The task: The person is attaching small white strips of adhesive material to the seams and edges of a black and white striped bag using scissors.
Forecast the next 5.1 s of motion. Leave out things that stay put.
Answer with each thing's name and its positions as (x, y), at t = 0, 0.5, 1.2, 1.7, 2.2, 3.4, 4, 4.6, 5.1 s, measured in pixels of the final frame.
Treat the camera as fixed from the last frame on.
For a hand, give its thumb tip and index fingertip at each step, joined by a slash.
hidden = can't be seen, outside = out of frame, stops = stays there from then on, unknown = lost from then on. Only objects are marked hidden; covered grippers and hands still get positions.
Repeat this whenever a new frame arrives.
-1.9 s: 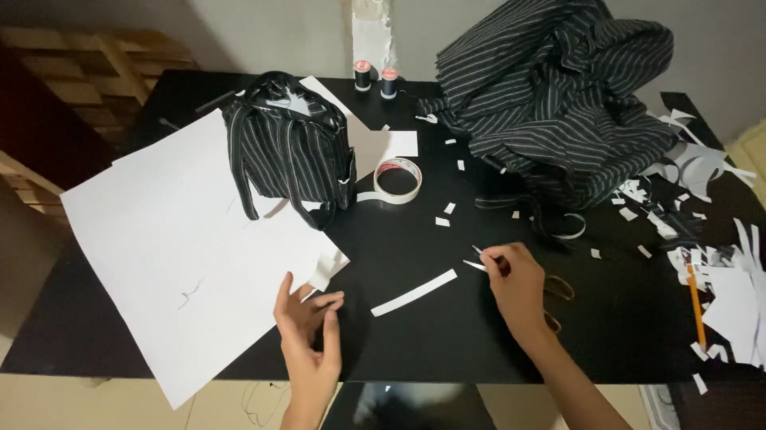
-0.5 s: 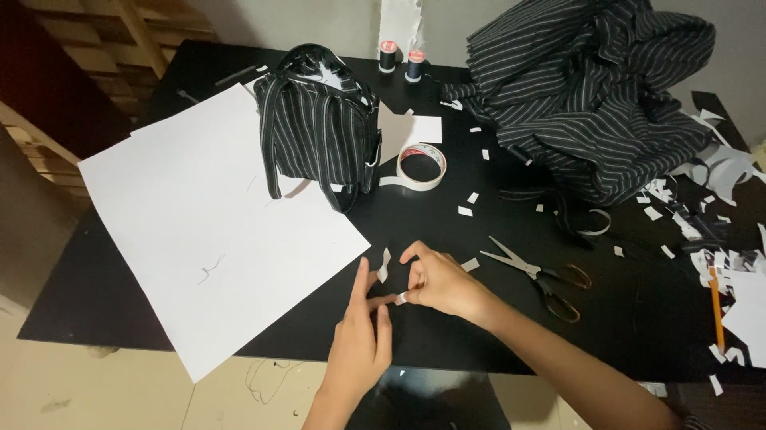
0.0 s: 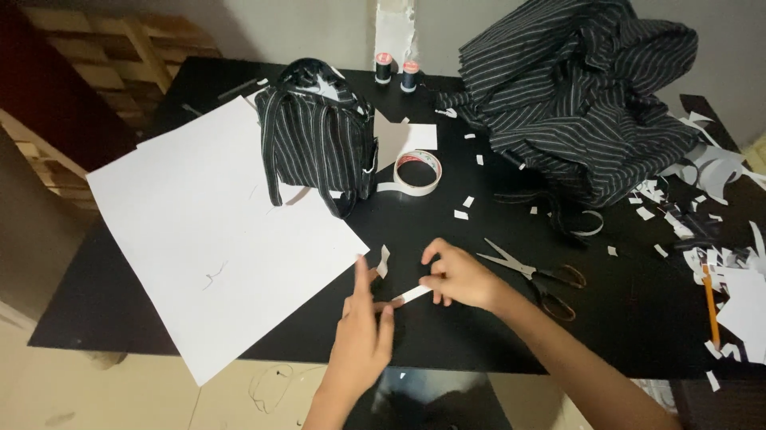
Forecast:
scissors with black and orange handles: (530, 272) (536, 278) (509, 309) (510, 308) (507, 318) (537, 291) stops
long white paper strip: (416, 291) (468, 295) (468, 295) (468, 295) (468, 295) (468, 295) (437, 285) (420, 287) (423, 286)
piece of white adhesive tape: (383, 263) (380, 256) (477, 243) (483, 249) (474, 263) (373, 281) (399, 300) (397, 303) (411, 297)
small white tape snippet: hidden hidden hidden hidden hidden (503, 256) (451, 275) hidden hidden
left hand: (388, 309)/(360, 258) (371, 277)/(342, 245) (476, 258)/(446, 209) (483, 263)/(451, 214) (475, 271)/(455, 234) (365, 295)/(348, 266) (393, 315)/(390, 271) (392, 320)/(385, 269) (405, 316)/(403, 269)
right hand: (422, 280)/(425, 269) (553, 305)/(563, 275) (494, 342)/(504, 341) (492, 333)/(500, 349) (501, 344)/(507, 358) (506, 261)/(509, 247) (461, 278)/(454, 276) (428, 289)/(431, 256) (428, 292)/(430, 258)

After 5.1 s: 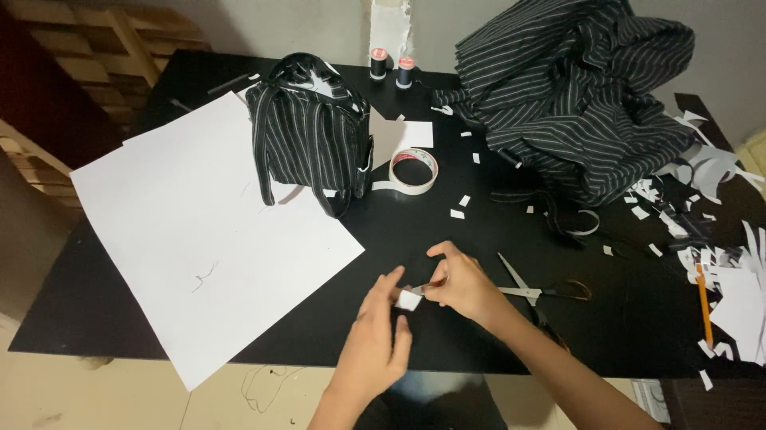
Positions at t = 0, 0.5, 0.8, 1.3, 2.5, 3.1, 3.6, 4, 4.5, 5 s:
scissors with black and orange handles: (530, 294) (530, 294) (530, 294) (556, 307) (491, 321) (497, 321) (499, 336) (567, 267) stops
long white paper strip: (421, 290) (434, 291) (455, 286) (455, 286) (455, 286) (455, 286) (455, 286) (455, 286) (455, 286) (427, 287)
piece of white adhesive tape: (408, 300) (419, 295) (402, 279) (441, 268) (487, 272) (442, 247) (457, 242) (450, 251) (450, 291) (412, 272)
small white tape snippet: hidden hidden hidden hidden hidden (473, 279) (470, 286) (459, 277) (462, 308) (448, 274)
left hand: (403, 320)/(400, 272) (418, 315)/(405, 258) (390, 291)/(365, 246) (431, 276)/(426, 266) (479, 277)/(477, 273) (450, 263)/(428, 250) (462, 278)/(447, 240) (441, 280)/(436, 254) (447, 326)/(443, 291) (418, 306)/(415, 274)
right hand: (425, 293)/(427, 258) (434, 285)/(442, 263) (518, 280)/(514, 268) (562, 342)/(580, 313) (479, 348)/(502, 357) (484, 373)/(525, 355) (491, 381)/(521, 359) (571, 297)/(602, 280) (471, 308)/(465, 312) (450, 271)/(447, 276)

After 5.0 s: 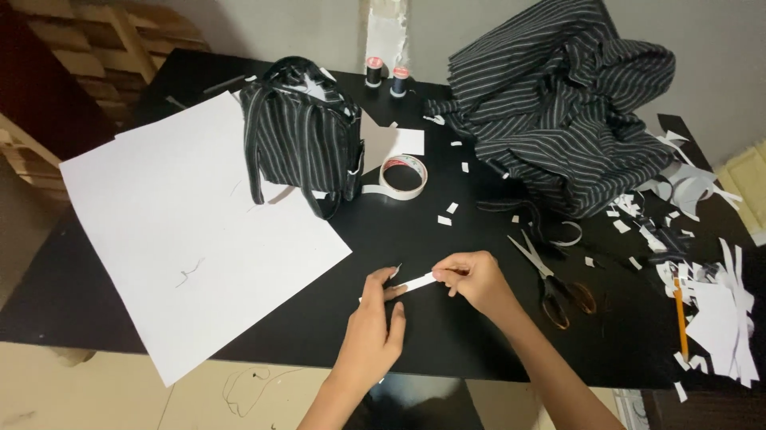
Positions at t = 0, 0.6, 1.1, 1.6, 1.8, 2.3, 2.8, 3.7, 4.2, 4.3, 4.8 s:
long white paper strip: (409, 285) (405, 284) (411, 283) (416, 280) (418, 263) (418, 263) (418, 263) (410, 247) (393, 251) (403, 252) (420, 240)
piece of white adhesive tape: (395, 271) (395, 270) (397, 268) (386, 259) (400, 263) (503, 305) (544, 262) stops
left hand: (400, 305)/(398, 274) (402, 305)/(397, 274) (402, 304)/(399, 273) (388, 293)/(382, 264) (401, 312)/(395, 273) (452, 325)/(455, 290) (383, 250)/(374, 228) (388, 253)/(383, 253) (385, 230)/(381, 216) (379, 189)/(376, 188) (421, 244)/(413, 227)
right hand: (434, 273)/(431, 278) (432, 275)/(436, 254) (447, 267)/(458, 253) (445, 277)/(451, 275) (468, 261)/(458, 259) (516, 301)/(511, 309) (550, 261)/(557, 236) (575, 241)/(584, 228) (403, 258)/(404, 253) (404, 257)/(400, 235) (425, 238)/(432, 237)

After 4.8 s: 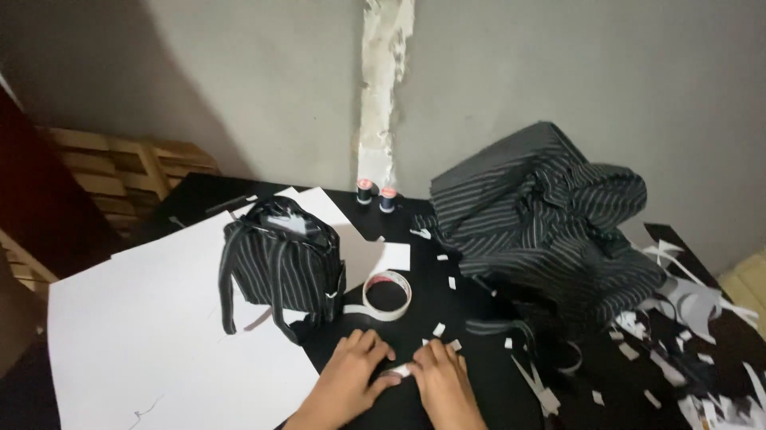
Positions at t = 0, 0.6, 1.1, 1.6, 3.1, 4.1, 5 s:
long white paper strip: (402, 371) (402, 359) (396, 347) (409, 361) (376, 337) (403, 336) (418, 353)
left hand: (400, 380)/(392, 359) (391, 368)/(384, 368) (390, 355)/(386, 336) (389, 351)/(392, 348) (404, 365)/(407, 357) (371, 340)/(376, 344) (400, 373)/(404, 361)
right hand: (410, 368)/(417, 366) (413, 357)/(412, 357) (413, 357)/(406, 360) (415, 347)/(419, 351) (412, 361)/(405, 356) (437, 343)/(426, 358) (416, 351)/(422, 357)

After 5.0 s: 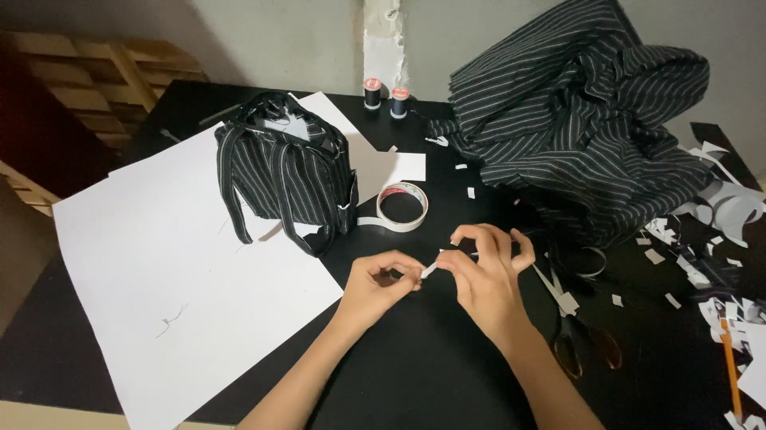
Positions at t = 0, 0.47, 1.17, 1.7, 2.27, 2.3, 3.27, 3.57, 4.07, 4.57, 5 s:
long white paper strip: (440, 259) (443, 249) (418, 262) (430, 241) (421, 258) (424, 258) (410, 280) (407, 281) (396, 239) (362, 223) (408, 236)
left hand: (422, 279)/(426, 268) (422, 272)/(426, 264) (421, 279)/(431, 277) (411, 260)/(417, 257) (420, 269)/(423, 260) (420, 270)/(424, 261) (419, 277)/(426, 277) (422, 275)/(431, 276) (393, 248)/(401, 247) (361, 239)/(371, 227) (397, 254)/(410, 243)
right hand: (439, 257)/(445, 263) (434, 262)/(434, 258) (432, 271)/(430, 274) (462, 243)/(455, 251) (434, 261)/(437, 254) (431, 262)/(434, 256) (429, 272)/(422, 274) (443, 264)/(439, 268) (462, 246)/(459, 236) (439, 269)/(425, 253) (495, 234)/(473, 224)

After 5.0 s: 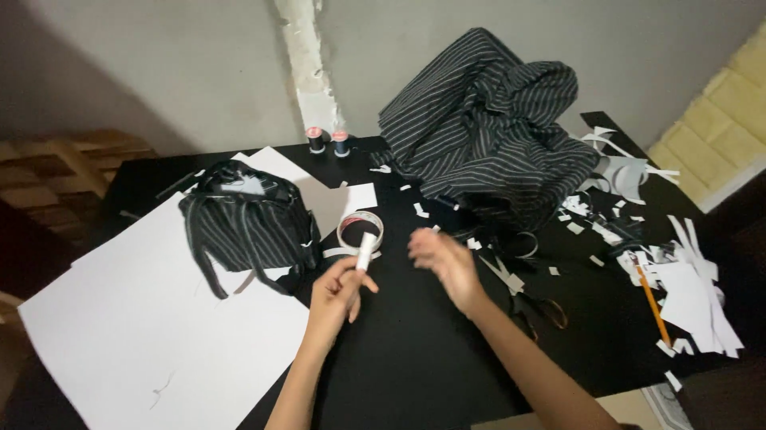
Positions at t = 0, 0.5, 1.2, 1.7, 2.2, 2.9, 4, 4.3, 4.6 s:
long white paper strip: (364, 256) (411, 291) (592, 257) (629, 252) (516, 259) (362, 323) (370, 325) stops
black pinstriped fabric strip: (458, 237) (458, 237) (468, 229) (528, 204) (401, 318) (359, 336) (365, 339) stops
left hand: (358, 272)/(367, 261) (395, 302)/(405, 299) (464, 239)/(458, 231) (565, 182)/(554, 190) (358, 330)/(357, 337) (333, 345)/(328, 338) (332, 343)/(339, 339) (337, 354)/(335, 342) (328, 348)/(328, 341)
right hand: (437, 238)/(419, 234) (427, 273)/(421, 261) (653, 276)/(646, 277) (694, 282)/(687, 282) (569, 284)/(561, 289) (396, 307)/(390, 310) (409, 309)/(410, 307) stops

